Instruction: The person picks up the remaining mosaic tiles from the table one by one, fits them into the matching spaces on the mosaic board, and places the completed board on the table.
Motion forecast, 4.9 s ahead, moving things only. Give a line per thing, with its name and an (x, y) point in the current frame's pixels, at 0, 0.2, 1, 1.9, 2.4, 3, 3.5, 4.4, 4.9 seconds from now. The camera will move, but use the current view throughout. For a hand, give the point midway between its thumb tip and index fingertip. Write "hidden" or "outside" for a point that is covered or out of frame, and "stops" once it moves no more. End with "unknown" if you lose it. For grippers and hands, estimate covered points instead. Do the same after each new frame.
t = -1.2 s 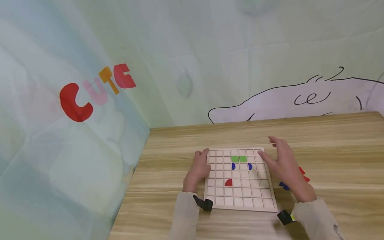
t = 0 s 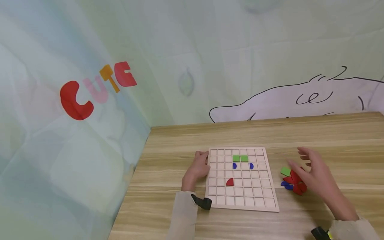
red quarter-circle tile: (288, 180) (288, 180) (288, 180) (287, 179) (287, 174) (277, 168) (262, 173) (240, 180) (230, 189)
right hand: (284, 154) (284, 159) (282, 175) (279, 179) (280, 175) (271, 170) (256, 174) (233, 181) (223, 189)

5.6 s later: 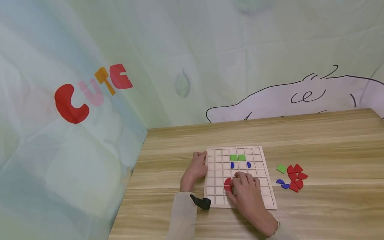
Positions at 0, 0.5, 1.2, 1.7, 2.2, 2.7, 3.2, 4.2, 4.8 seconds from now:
red quarter-circle tile: (293, 187) (293, 187) (293, 187) (293, 187) (293, 187) (293, 187) (294, 186) (284, 177) (268, 176)
right hand: (222, 188) (222, 188) (223, 188) (231, 185) (254, 179) (279, 183) (283, 186) (276, 179) (259, 177)

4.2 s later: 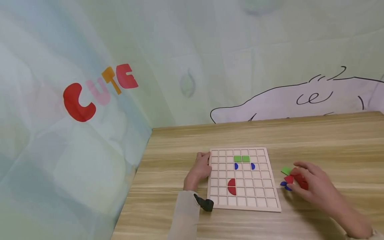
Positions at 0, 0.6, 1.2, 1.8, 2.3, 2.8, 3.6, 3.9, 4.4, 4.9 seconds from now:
red quarter-circle tile: (289, 179) (273, 177) (253, 185) (244, 189) (240, 190) stops
right hand: (281, 181) (264, 178) (245, 185) (236, 189) (232, 191) (234, 190) (234, 190) (234, 188) (249, 184) (271, 184)

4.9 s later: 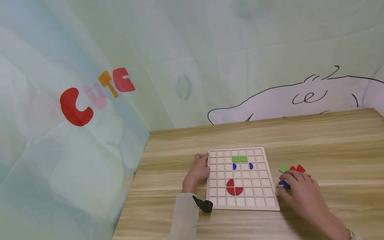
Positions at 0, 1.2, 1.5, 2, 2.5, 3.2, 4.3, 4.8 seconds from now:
red quarter-circle tile: (303, 185) (303, 185) (303, 185) (302, 185) (295, 178) (274, 173) (244, 180) (239, 182)
right hand: (269, 184) (294, 184) (293, 185) (294, 184) (286, 178) (267, 173) (236, 179) (231, 181)

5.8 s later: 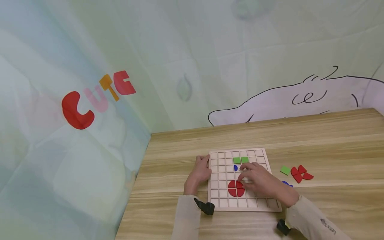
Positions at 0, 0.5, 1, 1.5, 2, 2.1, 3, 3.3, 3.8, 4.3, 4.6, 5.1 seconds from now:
blue semicircle tile: (290, 187) (290, 187) (290, 187) (290, 187) (290, 187) (290, 187) (290, 187) (290, 187) (290, 187) (289, 186) (288, 185) (283, 180)
right hand: (232, 183) (232, 183) (232, 183) (232, 183) (232, 181) (233, 181) (266, 171) (275, 174) (282, 187) (280, 187) (279, 186) (272, 180)

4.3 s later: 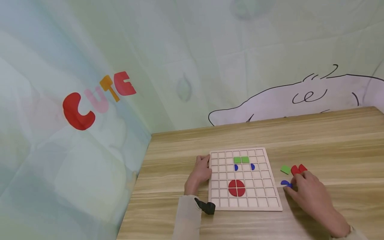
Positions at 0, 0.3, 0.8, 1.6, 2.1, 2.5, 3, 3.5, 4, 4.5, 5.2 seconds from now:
blue semicircle tile: (290, 185) (289, 185) (284, 179) (256, 172) (245, 172) (240, 174) stops
right hand: (280, 187) (279, 185) (273, 179) (247, 172) (237, 172) (231, 174) (228, 174) (229, 174) (239, 172) (267, 171) (287, 172)

